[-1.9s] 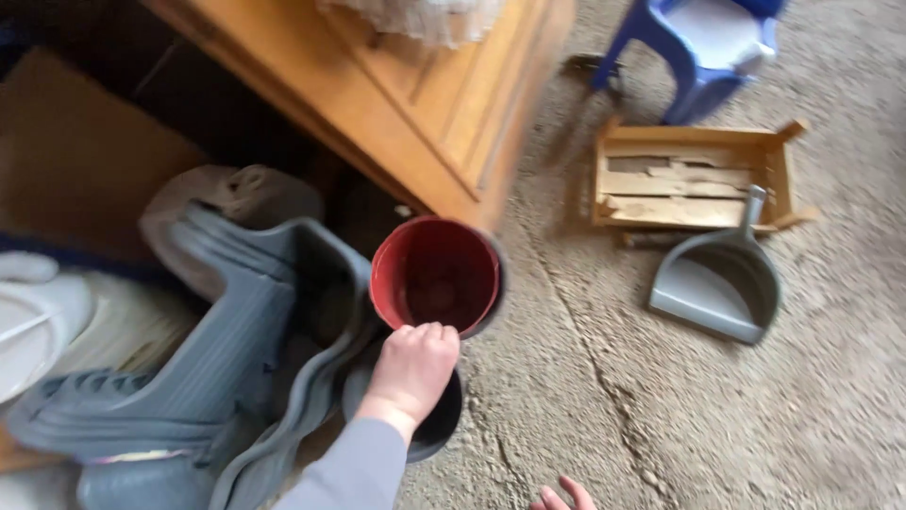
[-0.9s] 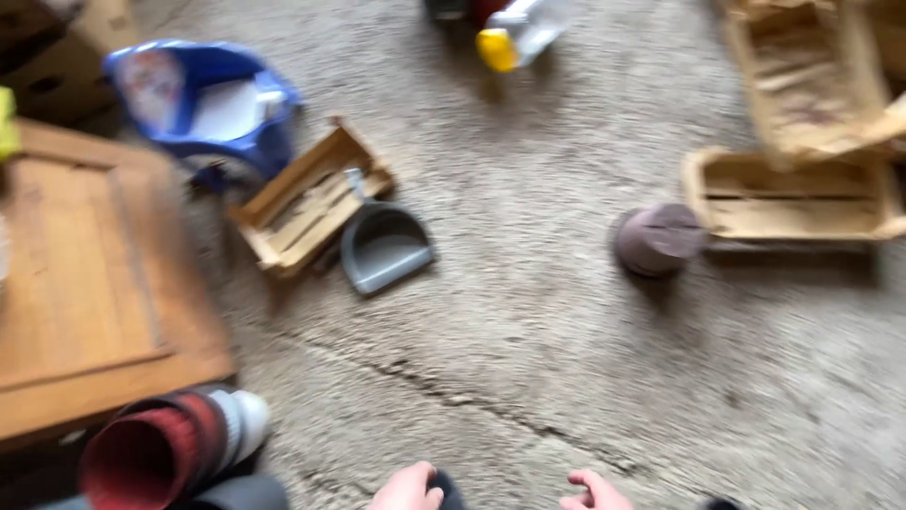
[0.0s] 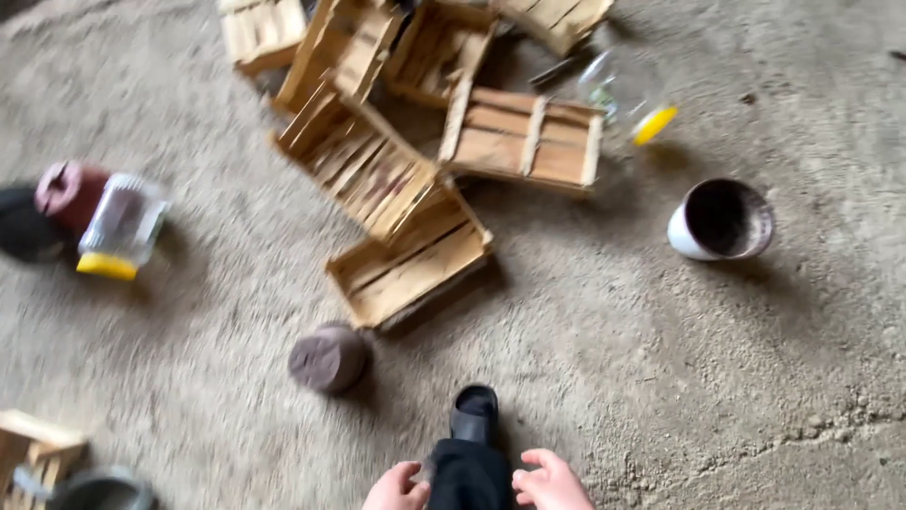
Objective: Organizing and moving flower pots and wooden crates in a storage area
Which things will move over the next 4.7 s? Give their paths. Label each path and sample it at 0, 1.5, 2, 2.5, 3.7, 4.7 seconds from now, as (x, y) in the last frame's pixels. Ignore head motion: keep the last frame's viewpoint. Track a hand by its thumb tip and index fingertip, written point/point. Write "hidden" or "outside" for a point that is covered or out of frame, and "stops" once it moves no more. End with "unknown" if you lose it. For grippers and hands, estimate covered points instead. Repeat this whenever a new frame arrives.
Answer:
white flower pot with dark brown interior: (722, 221) (773, 200) (774, 190) (689, 246) outside outside
left hand: (425, 485)/(418, 466) (713, 245)/(685, 247) (715, 233)/(701, 218) (615, 291)/(620, 291) outside outside
right hand: (518, 475)/(522, 460) (760, 236)/(757, 242) (758, 243)/(757, 238) (711, 291)/(728, 260) outside outside

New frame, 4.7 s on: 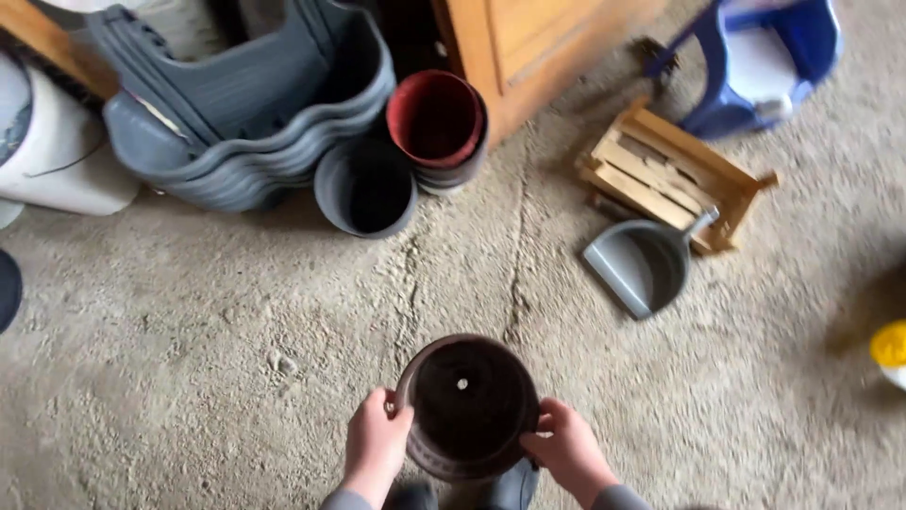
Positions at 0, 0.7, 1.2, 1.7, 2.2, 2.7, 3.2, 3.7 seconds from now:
red plastic flower pot: (435, 120) (435, 120) (435, 120) (480, 90) (558, 55) (465, 104) (451, 111) (451, 111)
white flower pot with dark brown interior: (466, 407) (342, 261) (363, 206) (441, 205) (435, 98) (407, 97) hidden hidden
left hand: (407, 410)/(404, 411) (302, 303)/(292, 308) (326, 246)/(325, 250) (400, 252)/(393, 261) (427, 142)/(420, 150) (419, 215)/(414, 209) (406, 229)/(408, 232) (489, 224)/(486, 229)
right hand: (528, 442)/(529, 427) (425, 242)/(421, 245) (447, 152)/(445, 169) (505, 127)/(499, 131) (577, 98)/(572, 101) (487, 128)/(479, 135) (481, 169)/(493, 176) (582, 299)/(589, 299)

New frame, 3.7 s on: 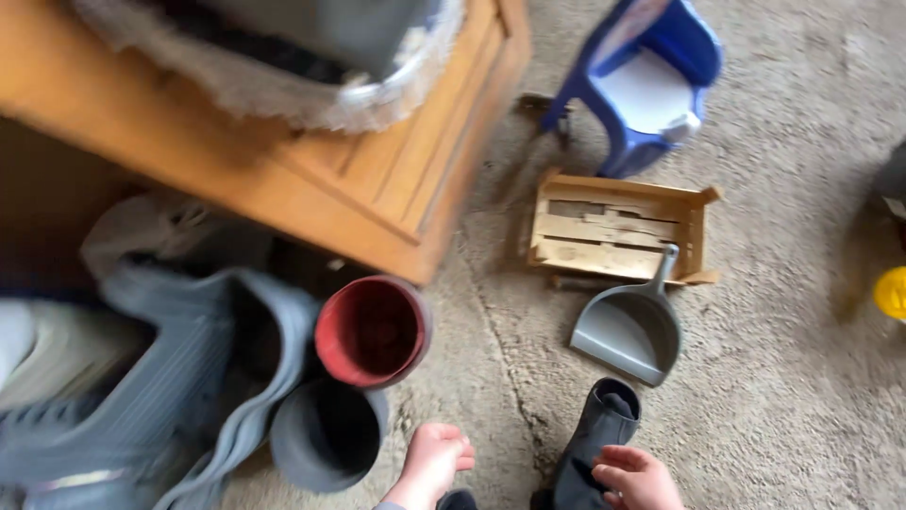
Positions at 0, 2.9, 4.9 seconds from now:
shallow slatted wooden crate: (620, 229) outside hidden
left hand: (466, 441)/(464, 434) outside unknown
right hand: (594, 467)/(599, 453) outside unknown

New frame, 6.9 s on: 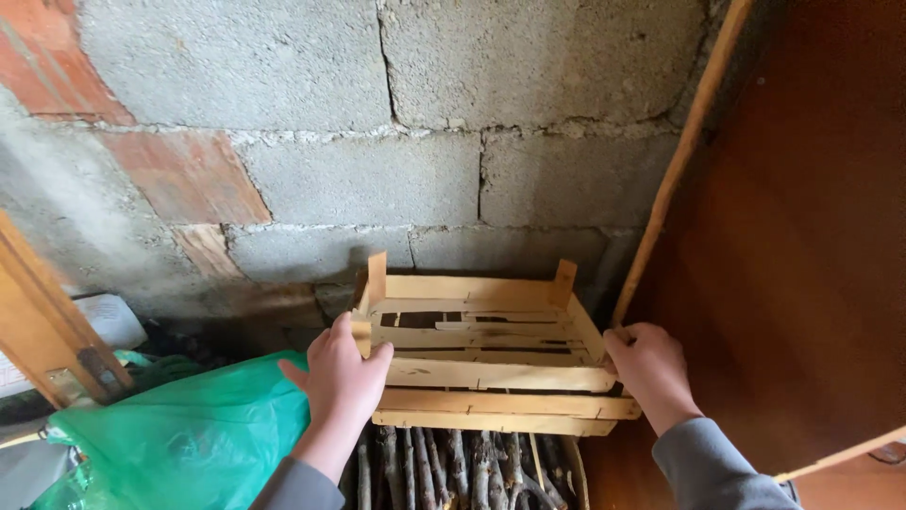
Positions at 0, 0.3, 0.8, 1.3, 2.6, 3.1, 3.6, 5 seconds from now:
left hand: (387, 347)/(347, 317) (397, 343)/(367, 325) (401, 343)/(380, 344) (413, 385)/(384, 337) outside outside outside outside
right hand: (609, 336)/(606, 356) (607, 336)/(607, 354) (603, 344)/(600, 363) (581, 377)/(580, 380) outside outside outside outside

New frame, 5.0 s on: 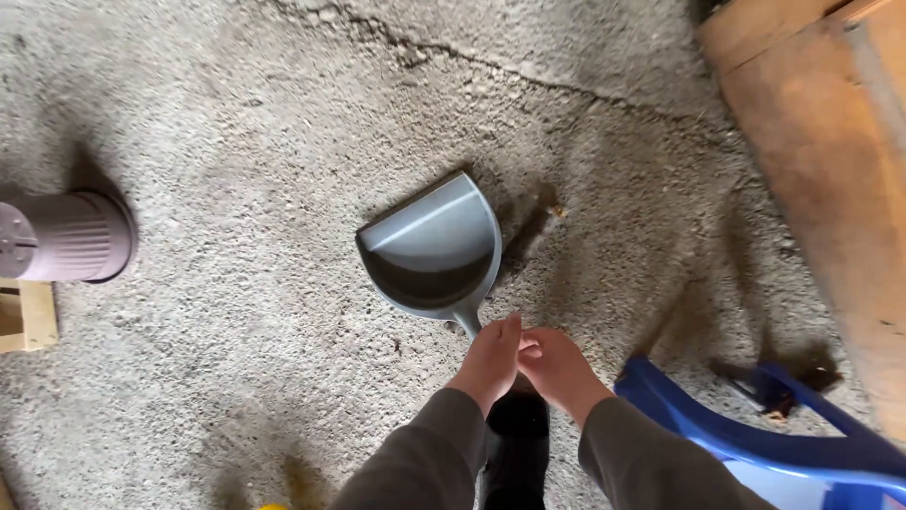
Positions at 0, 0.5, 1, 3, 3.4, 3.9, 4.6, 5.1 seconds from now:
gray plastic dustpan: (432, 252) (427, 248) (431, 232) stops
short firewood stick: (527, 238) (527, 238) (536, 324) hidden hidden hidden hidden hidden
blue child's potty chair: (764, 450) (764, 450) (764, 450) (764, 450) (764, 450) (764, 450) (764, 450) (736, 487)
left hand: (520, 319)/(514, 339) (474, 335)/(471, 322) (525, 379)/(521, 372) unknown
right hand: (501, 361)/(499, 351) (483, 314)/(491, 309) (526, 367)/(522, 364) unknown

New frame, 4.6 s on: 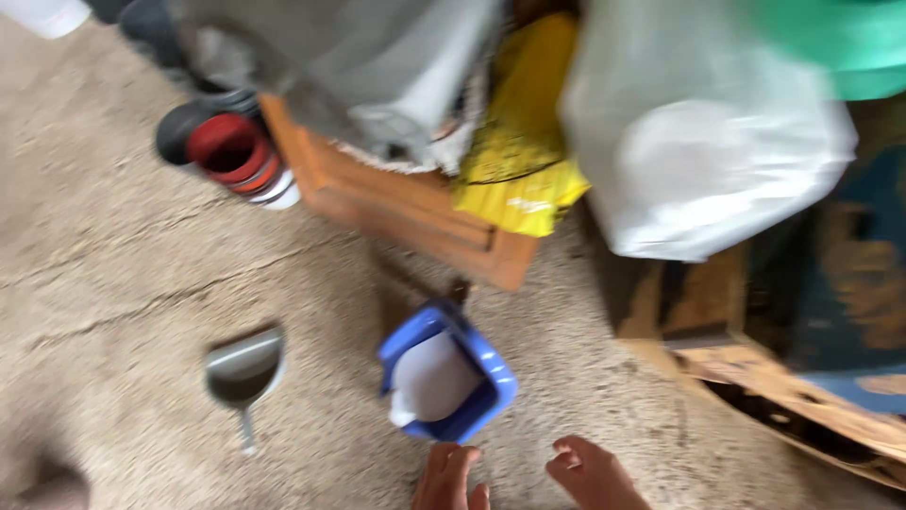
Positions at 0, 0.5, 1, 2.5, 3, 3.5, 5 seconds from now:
blue child's potty chair: (444, 374) (452, 373) (437, 380) outside outside outside outside
left hand: (483, 493)/(476, 452) (363, 496)/(362, 466) outside/(352, 488) unknown
right hand: (554, 467)/(555, 452) (489, 382)/(505, 345) (454, 368)/(473, 355) outside outside outside outside

